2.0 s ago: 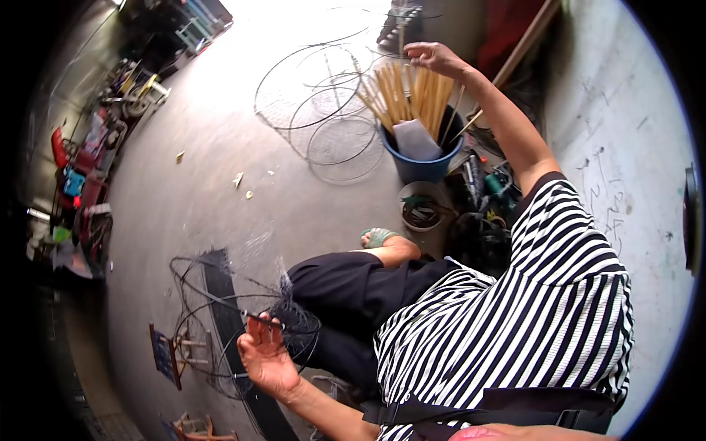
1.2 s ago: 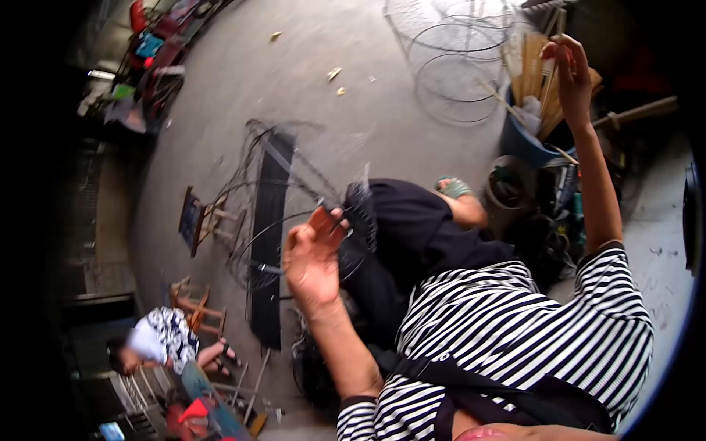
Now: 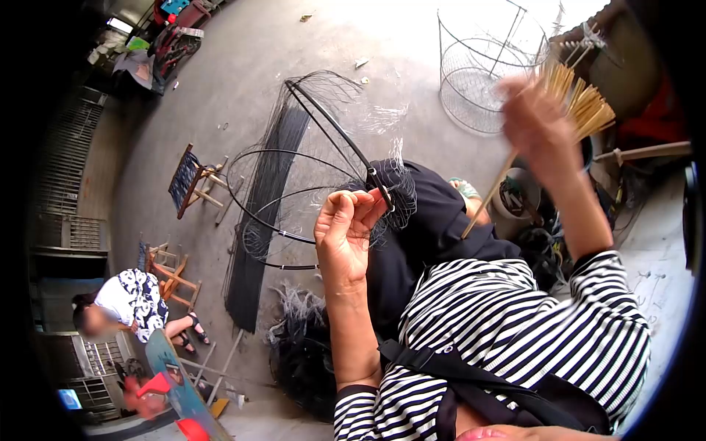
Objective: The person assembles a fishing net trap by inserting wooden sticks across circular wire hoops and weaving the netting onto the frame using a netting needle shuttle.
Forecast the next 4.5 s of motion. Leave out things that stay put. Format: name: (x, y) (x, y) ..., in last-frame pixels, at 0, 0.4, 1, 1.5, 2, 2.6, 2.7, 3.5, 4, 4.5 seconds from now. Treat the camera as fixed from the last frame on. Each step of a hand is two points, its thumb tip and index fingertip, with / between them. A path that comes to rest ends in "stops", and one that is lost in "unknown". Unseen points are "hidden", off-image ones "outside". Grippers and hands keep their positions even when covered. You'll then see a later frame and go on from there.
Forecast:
black hooped net trap: (317, 176) (322, 178) (310, 168) (303, 173) (308, 177) (322, 164) (323, 164) (326, 162) (324, 162) (330, 160)
flat bamboo stick: (510, 163) (523, 158) (497, 167) (427, 204) (442, 221) (450, 151) (437, 154) (426, 151) (425, 153) (429, 148)
left hand: (342, 200)/(352, 198) (355, 195)/(363, 193) (354, 183)/(364, 178) (343, 152)/(347, 146) (302, 110)/(309, 111) (391, 172)/(388, 169) (386, 173)/(383, 169) (363, 174)/(362, 172) (350, 181)/(361, 165) (357, 181)/(363, 174)
right hand: (525, 92)/(501, 97) (496, 144)/(470, 170) (429, 219)/(426, 214) (417, 206)/(400, 203) (432, 225)/(423, 219) (402, 174)/(385, 144) (393, 174)/(387, 157) (381, 141)/(388, 136) (380, 127)/(385, 133) (385, 126)/(387, 131)

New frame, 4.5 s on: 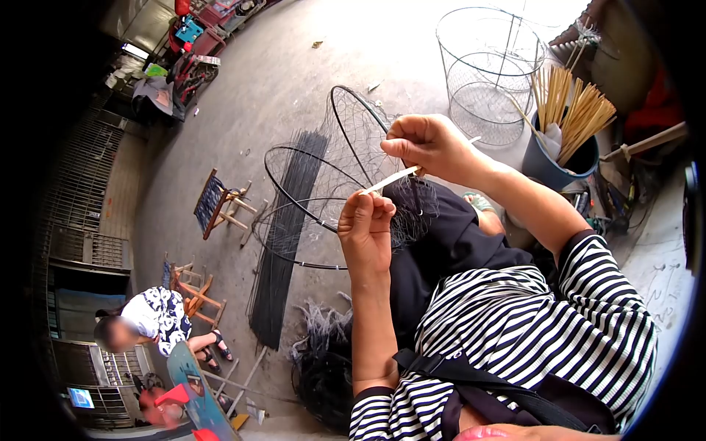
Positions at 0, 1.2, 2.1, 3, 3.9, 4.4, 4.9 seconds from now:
black hooped net trap: (340, 181) (326, 191) (328, 188) (320, 199) (315, 202) (314, 204) (308, 207)
flat bamboo stick: (425, 165) (445, 152) (421, 153) (443, 146) (435, 152) (433, 155) (401, 194)
left hand: (364, 198)/(369, 192) (326, 226)/(328, 223) (374, 204)/(373, 192) (317, 238)/(323, 233) (309, 238)/(315, 233) (307, 242)/(311, 236) (353, 220)/(356, 219)
right hand: (384, 149)/(388, 154) (408, 172)/(396, 167) (390, 174)/(361, 172) (412, 181)/(388, 181) (407, 190)/(383, 191) (405, 189)/(381, 191) (373, 209)/(350, 197)

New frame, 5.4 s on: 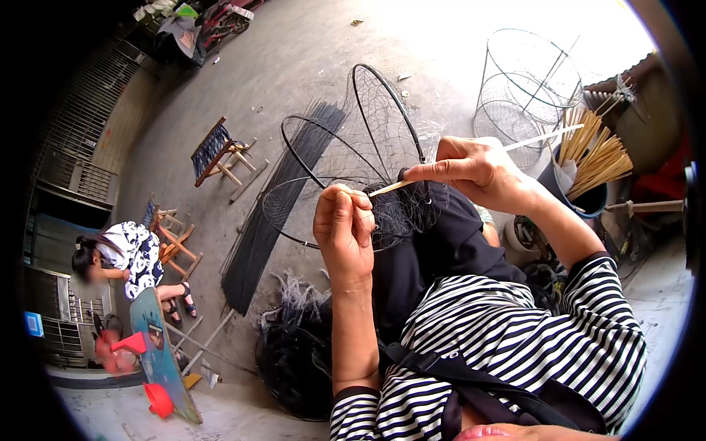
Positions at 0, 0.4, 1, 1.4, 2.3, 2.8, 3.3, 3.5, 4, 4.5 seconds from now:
black hooped net trap: (353, 160) (349, 162) (341, 167) (346, 164) (351, 159) (358, 157) (347, 164) (357, 158) (369, 148) (372, 134)
flat bamboo stick: (466, 159) (462, 156) (439, 182) (444, 173) (464, 171) (478, 157) (442, 180) (458, 156) (476, 131) (483, 128)
left hand: (340, 195)/(350, 191) (336, 199)/(344, 194) (394, 205)/(396, 202) (350, 195)/(357, 186) (353, 198)/(359, 194) (368, 204)/(375, 199) (383, 193)/(389, 186) (361, 200)/(353, 189) (387, 208)/(384, 199) (348, 154)/(373, 154)
right hand: (435, 181)/(412, 174) (428, 173)/(410, 164) (410, 179)/(393, 165) (426, 181)/(406, 169) (443, 177)/(419, 165) (451, 178)/(425, 169) (418, 184)/(393, 167) (429, 162)/(410, 146) (448, 136)/(436, 119) (449, 137)/(434, 124)

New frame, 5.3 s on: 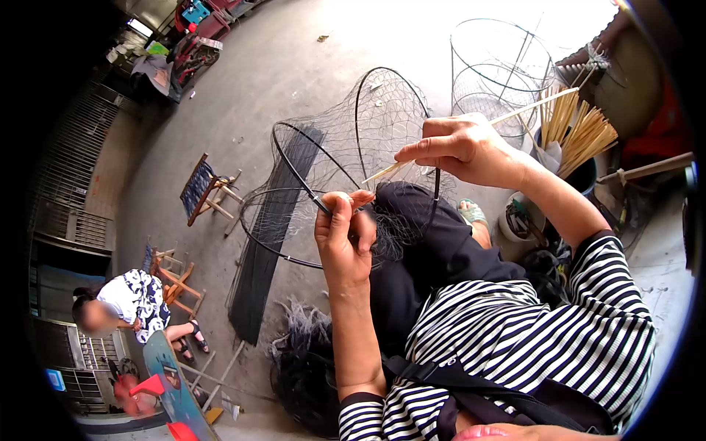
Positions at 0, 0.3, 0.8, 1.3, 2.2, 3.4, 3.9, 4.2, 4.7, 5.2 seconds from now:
black hooped net trap: (342, 165) (339, 167) (334, 170) (321, 185) (330, 174) (330, 178) stops
flat bamboo stick: (463, 132) (462, 137) (462, 139) (419, 182) (463, 163) (466, 182) (464, 179) (466, 176) (459, 171) (450, 170)
left hand: (338, 201)/(347, 200) (328, 201)/(340, 202) (322, 203)/(336, 207) (368, 192)/(374, 192) (341, 198)/(353, 200) (340, 200)/(351, 197) (340, 202)/(350, 197) (346, 204)/(351, 198) (357, 211)/(360, 203) (361, 213)/(365, 205)
right hand: (425, 162)/(402, 156) (423, 168)/(402, 162) (418, 173)/(402, 167) (400, 200)/(372, 181) (432, 178)/(396, 171) (442, 189)/(401, 183) (444, 189)/(402, 182) (436, 189)/(409, 185) (429, 187)/(404, 183) (423, 188)/(404, 183)

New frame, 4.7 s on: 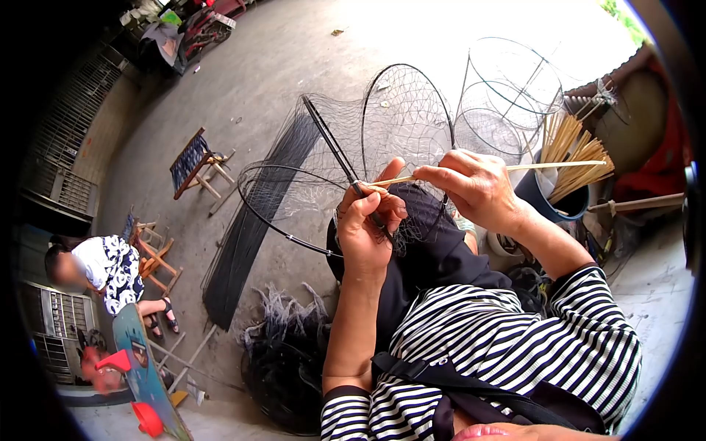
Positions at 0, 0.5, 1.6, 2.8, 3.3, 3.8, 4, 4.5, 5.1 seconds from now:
flat bamboo stick: (477, 170) (468, 168) (451, 173) (469, 151) (470, 151) (488, 141) (490, 140) (440, 172) (455, 169)
left hand: (371, 195)/(375, 187) (374, 197)/(379, 191) (394, 178)/(400, 176) (372, 191)/(385, 195) (384, 200)/(386, 198) (381, 207)/(388, 199) (379, 202)/(385, 200) (392, 198)/(389, 180) (338, 196)/(345, 189)
right hand: (444, 183)/(422, 173) (438, 182)/(423, 173) (420, 186)/(395, 163) (439, 170)/(411, 166) (441, 166)/(413, 159) (462, 164)/(424, 165) (464, 167)/(424, 176) (412, 197)/(386, 184) (425, 185)/(405, 176)

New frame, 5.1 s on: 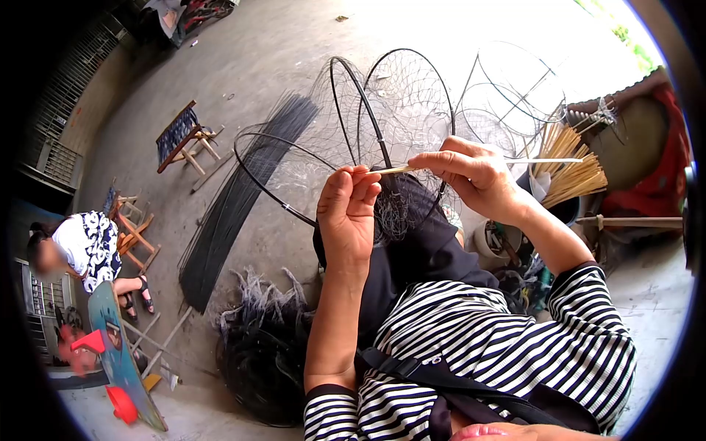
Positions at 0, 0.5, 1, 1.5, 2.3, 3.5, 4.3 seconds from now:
black hooped net trap: (351, 143) (353, 141) (342, 140) (353, 139) (383, 130) (376, 131) (372, 134)
flat bamboo stick: (469, 162) (480, 150) (442, 160) (460, 148) (487, 153) (481, 163) (480, 165)
left hand: (340, 177)/(349, 171) (353, 183)/(359, 175) (370, 171)/(376, 161) (391, 192)/(388, 189) (384, 193)/(388, 176) (327, 192)/(338, 187) (332, 201)/(341, 196)
right hand: (436, 175)/(417, 163) (441, 161)/(422, 153) (409, 172)/(377, 160) (432, 144)/(412, 135) (455, 168)/(439, 156) (444, 177)/(429, 166) (436, 182)/(424, 173)

